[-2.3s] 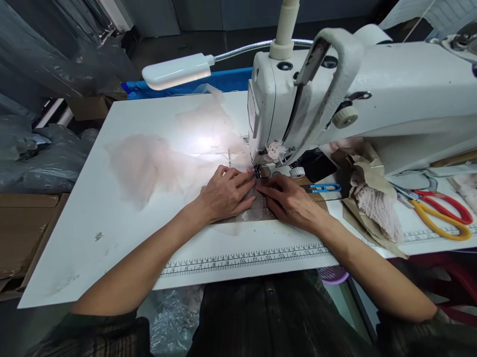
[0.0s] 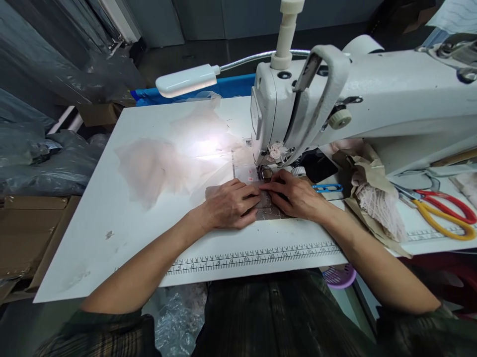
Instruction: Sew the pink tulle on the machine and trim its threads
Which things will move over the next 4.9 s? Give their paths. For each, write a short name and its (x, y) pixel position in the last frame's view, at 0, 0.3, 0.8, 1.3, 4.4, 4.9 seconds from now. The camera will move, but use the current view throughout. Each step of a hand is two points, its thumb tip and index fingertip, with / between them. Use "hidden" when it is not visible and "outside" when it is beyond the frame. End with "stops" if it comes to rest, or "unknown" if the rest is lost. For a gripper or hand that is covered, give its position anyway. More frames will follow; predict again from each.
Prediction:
sheer pink tulle piece: (246, 174) (243, 172) (238, 166) (232, 161) (216, 153) (226, 154)
left hand: (258, 209)/(260, 204) (257, 208)/(260, 198) (255, 200)/(259, 189) (255, 196)/(257, 180) (213, 142)/(215, 148) (232, 159)/(240, 143)

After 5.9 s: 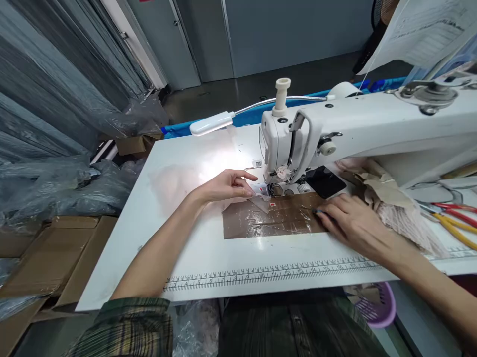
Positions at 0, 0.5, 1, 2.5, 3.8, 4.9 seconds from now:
sheer pink tulle piece: (244, 200) (234, 205) (232, 205) (233, 145) (232, 155) (232, 155)
sheer pink tulle piece: hidden hidden hidden hidden (194, 193) (265, 244)
blue thread snips: (319, 213) (263, 197) (258, 196) (314, 201) (322, 211) (322, 211)
left hand: (256, 197)/(258, 184) (254, 200)/(256, 183) (253, 198)/(253, 178) (245, 159)/(240, 163) (188, 195)/(181, 187) (259, 237)/(265, 229)
right hand: (320, 216)/(320, 218) (265, 196)/(266, 204) (258, 198)/(264, 201) (307, 201)/(309, 194) unknown

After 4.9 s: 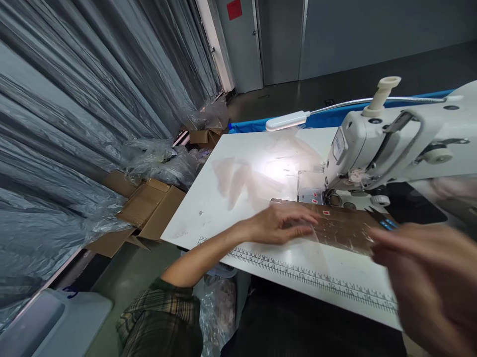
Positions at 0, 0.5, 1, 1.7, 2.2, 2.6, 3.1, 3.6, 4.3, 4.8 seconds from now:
sheer pink tulle piece: (320, 236) (296, 228) (313, 228) (320, 224) (310, 233) (304, 223) (299, 229) (264, 206) (276, 202) (326, 232)
left hand: (311, 230)/(318, 226) (253, 182)/(240, 163) (281, 187)/(281, 173) (328, 201)/(311, 207) (314, 213)/(302, 220) (305, 202)/(297, 210) (261, 180)/(261, 180) (239, 182)/(247, 167) (247, 186)/(247, 176) (250, 178)/(250, 170)
right hand: (362, 260)/(345, 235) (313, 247)/(312, 249) (351, 226)/(346, 211) (332, 221)/(325, 222) (331, 241)/(323, 233) (321, 219)/(318, 221) (315, 228)/(306, 210) (268, 199)/(263, 199) (290, 209)/(283, 212) (378, 257)/(370, 257)

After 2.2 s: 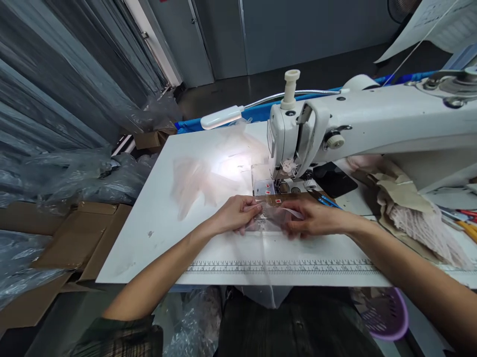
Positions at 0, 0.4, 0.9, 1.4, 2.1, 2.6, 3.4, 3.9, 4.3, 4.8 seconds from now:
sheer pink tulle piece: (265, 228) (260, 219) (255, 227) (215, 214) (231, 204) (279, 223) (280, 218) (305, 258) (273, 224) (260, 228)
left hand: (266, 208)/(258, 217) (257, 199)/(252, 207) (211, 185)/(212, 184) (178, 196)/(192, 175) (201, 193)/(201, 181) (202, 184)/(200, 176) (261, 218)/(263, 218) (281, 244)/(283, 212) (252, 200)/(253, 191) (261, 210)/(262, 206)
right hand: (283, 231)/(276, 225) (272, 212)/(272, 213) (268, 223)/(259, 206) (217, 206)/(214, 206) (245, 209)/(239, 213) (317, 235)/(313, 236) (297, 232)/(286, 204) (310, 219)/(295, 233) (311, 212)/(297, 203) (269, 231)/(255, 214)

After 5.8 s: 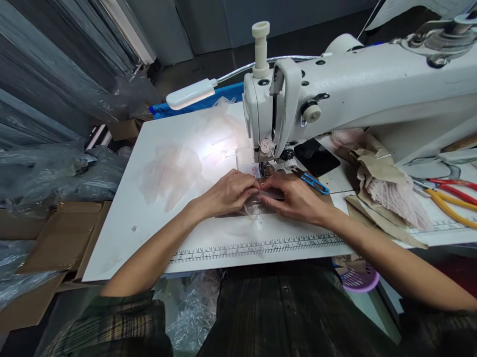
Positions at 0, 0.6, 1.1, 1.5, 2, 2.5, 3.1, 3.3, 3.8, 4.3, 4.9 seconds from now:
sheer pink tulle piece: (253, 206) (247, 196) (251, 194) (254, 191) (255, 191) (252, 188) (252, 189) (251, 188) (252, 188) (250, 192) (252, 194)
left hand: (256, 192)/(258, 195) (253, 174)/(250, 170) (250, 222)/(253, 214) (261, 214)/(260, 206) (263, 219)/(266, 216) (256, 214)/(257, 211) (255, 216)/(253, 214) (254, 215)/(251, 214) (255, 216)/(253, 214) (256, 224)/(254, 196) (253, 212)/(252, 189)
right hand: (262, 198)/(263, 196) (263, 202)/(253, 190) (265, 201)/(255, 174) (277, 182)/(263, 181) (270, 191)/(257, 183) (275, 191)/(260, 185) (274, 191)/(258, 187) (274, 193)/(260, 190) (274, 196)/(259, 193) (273, 204)/(257, 200) (273, 204)/(258, 200)

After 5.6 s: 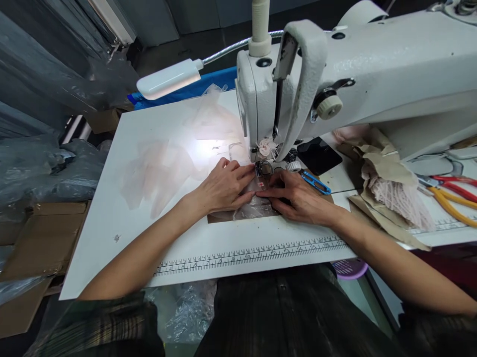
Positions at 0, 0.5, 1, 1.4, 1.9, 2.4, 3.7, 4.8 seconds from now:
sheer pink tulle piece: (252, 194) (249, 195) (250, 195) (248, 188) (248, 189) (249, 185) (241, 191) (240, 185)
left hand: (254, 194)/(255, 179) (253, 192)/(255, 172) (254, 193)/(255, 171) (248, 222)/(254, 216) (251, 215)/(255, 216) (253, 226)/(255, 218) (246, 164)/(246, 167) (237, 150)/(244, 149)

